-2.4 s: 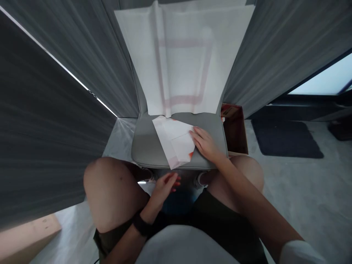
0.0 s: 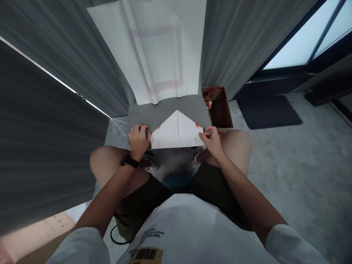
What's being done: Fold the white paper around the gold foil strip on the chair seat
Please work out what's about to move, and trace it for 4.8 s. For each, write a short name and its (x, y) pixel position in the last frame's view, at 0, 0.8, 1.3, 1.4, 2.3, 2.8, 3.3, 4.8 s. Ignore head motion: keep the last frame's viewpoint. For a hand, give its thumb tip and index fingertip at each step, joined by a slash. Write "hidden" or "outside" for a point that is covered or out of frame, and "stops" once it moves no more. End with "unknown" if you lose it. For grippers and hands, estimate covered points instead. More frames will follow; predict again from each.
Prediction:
folded white paper with orange and gold foil panel: (178, 133) (177, 133) (179, 134) (179, 134) (179, 135) (179, 137) (179, 130) (173, 123)
left hand: (149, 133)/(149, 129) (154, 141)/(150, 138) (152, 144)/(149, 145) (153, 144)/(151, 145) (156, 146)/(154, 144) (149, 143)/(147, 141) (154, 143)/(151, 140) (152, 131)/(147, 128)
right hand: (199, 134)/(205, 132) (199, 135)/(200, 131) (197, 136)/(199, 131) (197, 135)/(198, 129) (197, 136)/(198, 135) (201, 138)/(203, 137) (202, 132)/(202, 129) (191, 123)/(192, 121)

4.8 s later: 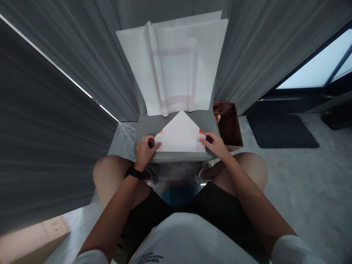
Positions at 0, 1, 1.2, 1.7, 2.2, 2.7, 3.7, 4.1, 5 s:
folded white paper with orange and gold foil panel: (180, 135) (188, 138) (193, 140) (187, 143) (179, 139) (178, 146) stops
left hand: (159, 143)/(155, 140) (178, 159)/(178, 158) (188, 162)/(187, 161) (191, 174)/(197, 164) (163, 152)/(165, 140) (162, 161)/(164, 147) (155, 150)/(159, 140) (157, 148)/(161, 139) (156, 140)/(160, 138)
right hand: (200, 139)/(201, 136) (203, 159)/(205, 156) (195, 161)/(195, 161) (203, 155)/(202, 156) (199, 137)/(197, 129) (199, 153)/(200, 136) (202, 151)/(197, 147) (201, 147)/(197, 144) (203, 148)/(198, 145)

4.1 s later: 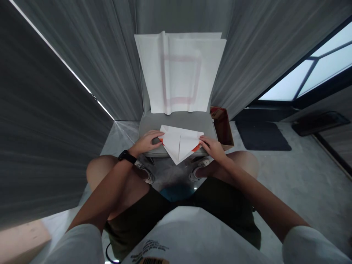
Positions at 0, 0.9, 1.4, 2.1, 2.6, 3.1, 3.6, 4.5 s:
folded white paper with orange and gold foil panel: (180, 142) (181, 143) (181, 142) (180, 138) (184, 138) stops
left hand: (161, 142)/(164, 134) (160, 135)/(164, 134) (163, 134)/(162, 135) (161, 127)/(160, 132) (164, 133)/(162, 135) (164, 130)/(163, 134) (167, 130)/(164, 132) (176, 141)/(179, 134)
right hand: (201, 142)/(197, 140) (203, 143)/(198, 141) (204, 138)/(202, 141) (203, 135)/(201, 140) (206, 133)/(205, 138) (206, 130)/(205, 133) (199, 131)/(201, 125) (195, 133)/(194, 130)

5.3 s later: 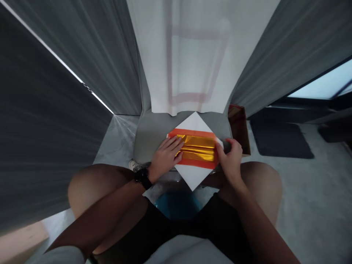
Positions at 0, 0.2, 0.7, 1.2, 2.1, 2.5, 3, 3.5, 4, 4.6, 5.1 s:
folded white paper with orange and gold foil panel: (195, 148) (195, 148) (186, 146) (184, 154) (185, 157) (186, 150) stops
left hand: (182, 152)/(187, 143) (181, 152)/(186, 144) (174, 142)/(163, 129) (160, 143)/(161, 142) (160, 145)/(163, 144) (163, 137)/(160, 141) (164, 134)/(159, 141) stops
right hand: (218, 144)/(223, 140) (218, 148)/(220, 144) (213, 146)/(216, 148) (214, 151)/(211, 149) (213, 159)/(207, 151) (214, 149)/(213, 153) (214, 141)/(213, 148) (213, 142)/(214, 148) (212, 145)/(215, 150) (216, 145)/(216, 149) (216, 145)/(215, 148)

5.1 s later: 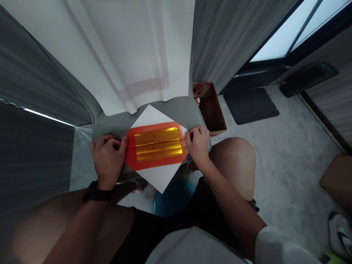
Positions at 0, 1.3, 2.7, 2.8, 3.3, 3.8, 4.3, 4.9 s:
folded white paper with orange and gold foil panel: (157, 145) (164, 148) stops
left hand: (126, 137)/(122, 148) (129, 147)/(127, 151) (152, 158)/(153, 145) (152, 158)/(153, 145) (152, 157)/(154, 145) (146, 153)/(145, 144) (137, 149)/(135, 134) (131, 147)/(126, 132)
right hand: (187, 132)/(187, 136) (190, 137)/(194, 138) (176, 145)/(175, 134) (177, 144)/(176, 133) (181, 141)/(181, 134) (182, 142)/(182, 131) (180, 147)/(186, 131) (181, 147)/(190, 131)

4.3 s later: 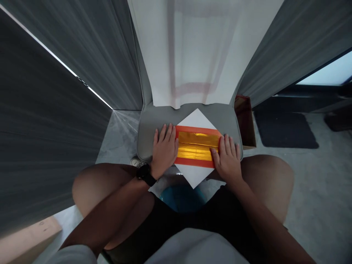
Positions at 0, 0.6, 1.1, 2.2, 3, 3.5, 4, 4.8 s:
folded white paper with orange and gold foil panel: (196, 146) (196, 146) (196, 145) (197, 146) (195, 144) (196, 147) (194, 154) (196, 144)
left hand: (177, 140)/(175, 127) (171, 136)/(169, 123) (223, 162)/(221, 144) (179, 150)/(174, 133) (180, 150)/(176, 133) (178, 166)/(177, 144) (164, 162)/(172, 151) (165, 151)/(171, 147)
right hand: (213, 150)/(221, 136) (214, 150)/(225, 137) (215, 149)/(223, 137) (208, 148)/(217, 133) (213, 147)/(222, 135) (213, 170)/(213, 147) (222, 165)/(213, 158) (229, 152)/(220, 147)

